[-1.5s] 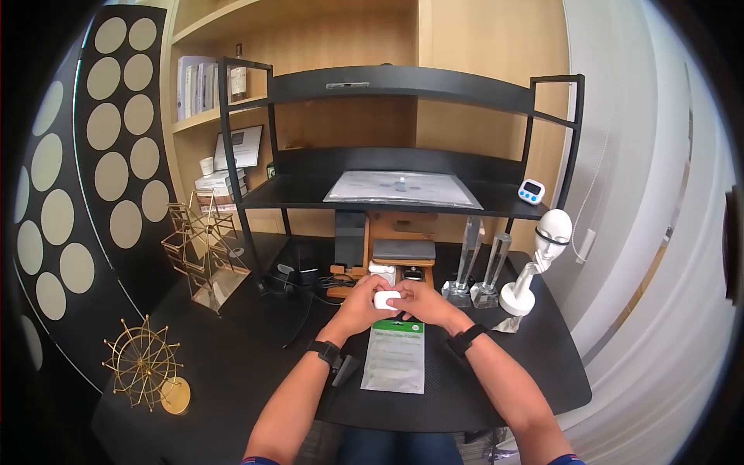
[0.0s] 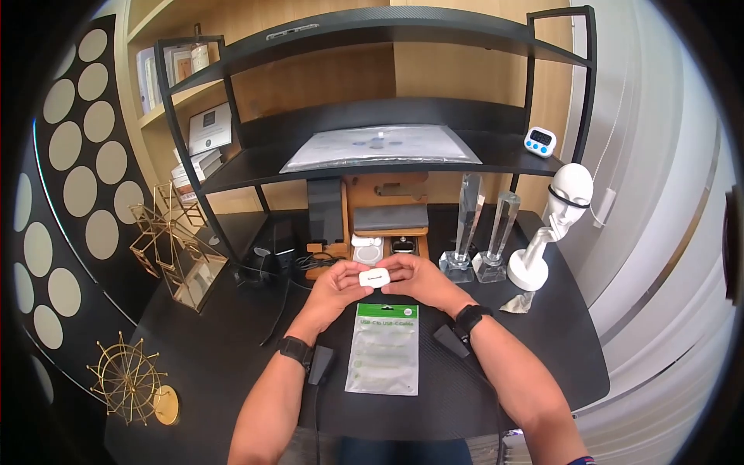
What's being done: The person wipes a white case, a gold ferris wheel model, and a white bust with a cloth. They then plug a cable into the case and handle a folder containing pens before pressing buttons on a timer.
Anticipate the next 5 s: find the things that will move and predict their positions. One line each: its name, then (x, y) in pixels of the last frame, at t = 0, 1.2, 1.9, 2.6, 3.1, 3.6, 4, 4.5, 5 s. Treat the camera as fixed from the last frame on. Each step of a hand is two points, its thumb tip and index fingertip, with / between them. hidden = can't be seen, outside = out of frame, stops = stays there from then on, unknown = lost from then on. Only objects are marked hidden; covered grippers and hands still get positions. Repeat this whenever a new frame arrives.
white earbud case: (374, 278) (371, 279) (374, 278) (371, 265) (374, 265) (368, 263) (378, 281) (373, 287) (371, 284)
left hand: (369, 289)/(367, 270) (367, 286)/(363, 272) (369, 283)/(367, 272) (369, 272)/(370, 257) (368, 274)/(366, 256) (364, 272)/(366, 258) (343, 257)/(345, 253) (371, 285)/(369, 277) (371, 290)/(367, 277)
right hand: (383, 289)/(377, 269) (378, 284)/(379, 278) (377, 279)/(379, 274) (378, 268)/(381, 257) (380, 252)/(379, 257) (377, 269)/(368, 253) (387, 284)/(383, 271) (386, 287)/(386, 278) (408, 265)/(417, 247)

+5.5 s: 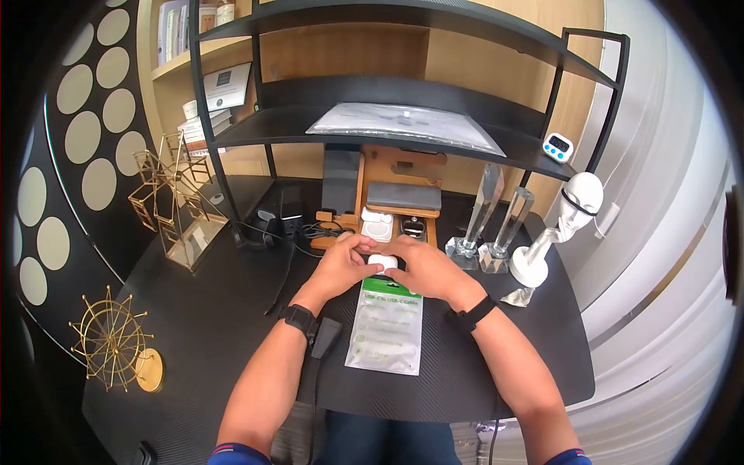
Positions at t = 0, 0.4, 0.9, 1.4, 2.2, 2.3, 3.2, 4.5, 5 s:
gray glasses case: (405, 195) (405, 195) (394, 197) (387, 198) (378, 236) (376, 237) (401, 238) (389, 250) (387, 250)
black sunglasses: hidden hidden hidden hidden hidden hidden (407, 249) (396, 261) (395, 259)
left hand: (380, 269)/(375, 249) (381, 264)/(376, 251) (379, 254)/(375, 245) (372, 235)/(367, 217) (379, 253)/(386, 229) (379, 255)/(384, 231) (386, 265)/(396, 257) (364, 232)/(385, 235) (374, 246)/(382, 234)
right hand: (390, 271)/(383, 254) (413, 219)/(415, 196) (407, 213)/(414, 191) (393, 227)/(411, 199) (409, 265)/(407, 228) (410, 266)/(409, 228) (434, 210)/(431, 205) (421, 223)/(420, 215) (419, 228)/(419, 221)

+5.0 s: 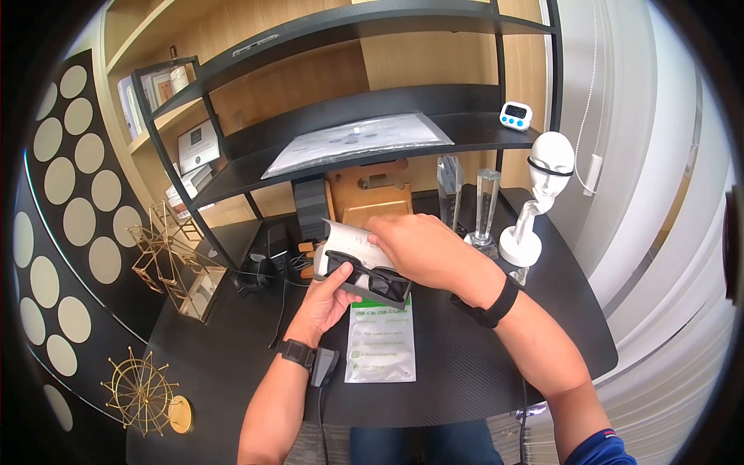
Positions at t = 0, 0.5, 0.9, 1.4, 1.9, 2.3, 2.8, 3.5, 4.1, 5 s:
gray glasses case: (362, 266) (358, 266) (357, 268) (357, 270) (358, 270) (359, 264) (359, 260) (376, 227) (372, 219) (375, 209)
black sunglasses: (366, 274) (361, 273) (360, 273) (361, 276) (360, 275) (354, 260) (352, 259) hidden hidden hidden
left hand: (346, 266)/(354, 253) (342, 263)/(348, 249) (339, 261)/(347, 247) (344, 262)/(348, 249) (347, 259)/(350, 250) (342, 267)/(350, 254) (349, 273)/(354, 252) (343, 261)/(353, 245) (362, 281)/(359, 269) (368, 293)/(361, 274)
right hand: (374, 242)/(376, 234) (375, 281)/(366, 230) (378, 288)/(363, 231) (377, 282)/(363, 232) (376, 281)/(362, 230) (374, 275)/(365, 230) (370, 273)/(364, 232) (402, 256)/(391, 209) (387, 241)/(389, 206) (372, 259)/(366, 249)

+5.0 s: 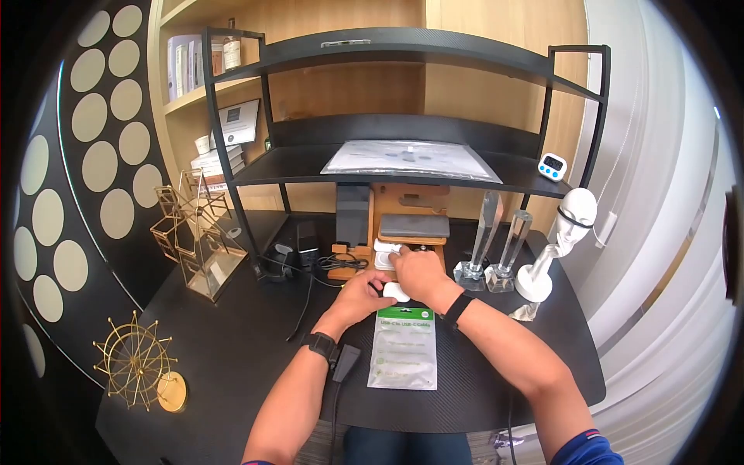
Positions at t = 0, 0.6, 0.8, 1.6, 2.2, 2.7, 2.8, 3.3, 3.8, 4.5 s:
white earbud case: (395, 292) (394, 292) (394, 292) (394, 292) (394, 292) (394, 292) (394, 292) (395, 290) (430, 296) (477, 303)
white tray with coiled cable: (384, 259) (386, 261) (387, 262) (386, 263) (386, 263) (389, 270) stops
left hand: (394, 304)/(389, 284) (388, 290)/(374, 266) (386, 289)/(370, 265) unknown
right hand: (402, 272)/(398, 262) (406, 274)/(395, 263) (406, 274)/(395, 263) (403, 282)/(402, 276) (405, 280)/(396, 267) (410, 276)/(406, 270) (409, 276)/(409, 270) (393, 300)/(408, 278) (452, 289)/(452, 291) (400, 282)/(411, 286)

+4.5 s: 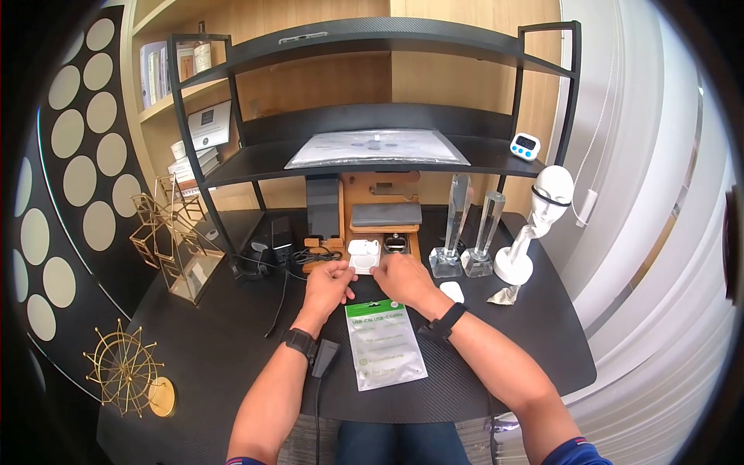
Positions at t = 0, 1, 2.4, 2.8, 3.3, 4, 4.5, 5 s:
small white case with dark mark: (364, 248) (362, 260) (360, 268) (362, 268) (361, 269) (356, 265) stops
white tray with coiled cable: (364, 263) (367, 279) (371, 287) stops
left hand: (352, 269)/(352, 266) (359, 280)/(352, 281) (366, 283)/(353, 265) (364, 283)/(354, 266) (366, 284)/(356, 266) (370, 275)/(354, 260) (363, 272)/(352, 263) (364, 273)/(354, 256)
right hand: (374, 271)/(385, 275) (383, 277)/(392, 286) (380, 275)/(382, 258) (376, 281)/(376, 260) (375, 280)/(374, 261) (375, 270)/(370, 257) stops

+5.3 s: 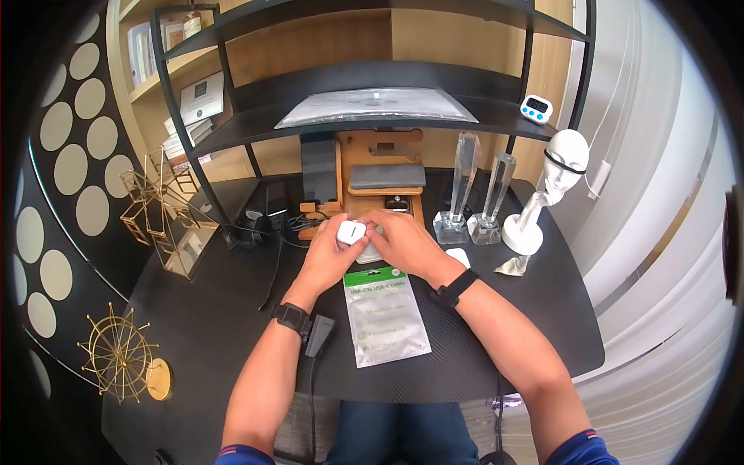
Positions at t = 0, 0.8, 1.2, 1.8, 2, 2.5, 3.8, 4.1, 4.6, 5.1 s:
right hand: (372, 232)/(366, 223) (366, 235)/(368, 222) (370, 232)/(372, 221) (371, 231)/(370, 220) (372, 231)/(370, 219) (372, 231)/(369, 221) (370, 237)/(366, 227) (368, 237)/(364, 229) (369, 236)/(364, 232) (426, 248)/(431, 235)

